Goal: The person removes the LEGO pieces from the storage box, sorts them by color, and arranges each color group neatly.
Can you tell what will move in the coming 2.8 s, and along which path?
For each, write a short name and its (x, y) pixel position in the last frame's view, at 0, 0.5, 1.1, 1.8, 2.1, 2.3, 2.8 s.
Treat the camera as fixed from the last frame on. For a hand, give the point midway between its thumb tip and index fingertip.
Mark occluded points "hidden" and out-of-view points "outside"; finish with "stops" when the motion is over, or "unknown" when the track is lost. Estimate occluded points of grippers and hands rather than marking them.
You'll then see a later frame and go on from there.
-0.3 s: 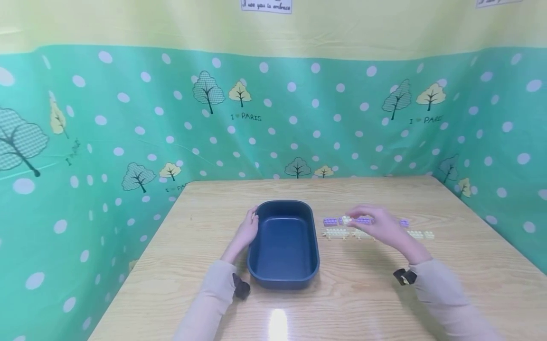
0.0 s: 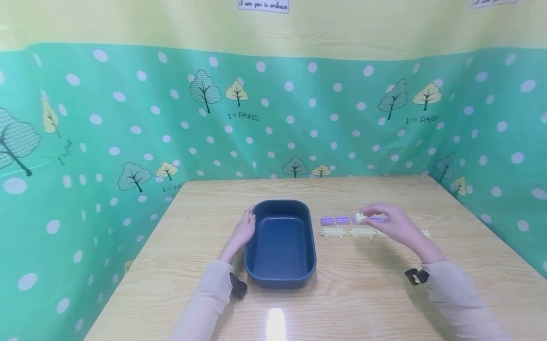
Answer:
small pale yellow LEGO brick: (360, 218) (387, 217) (413, 218) (432, 227) (435, 230) stops
right hand: (360, 219) (389, 217) (415, 218) (434, 227) (436, 231) stops

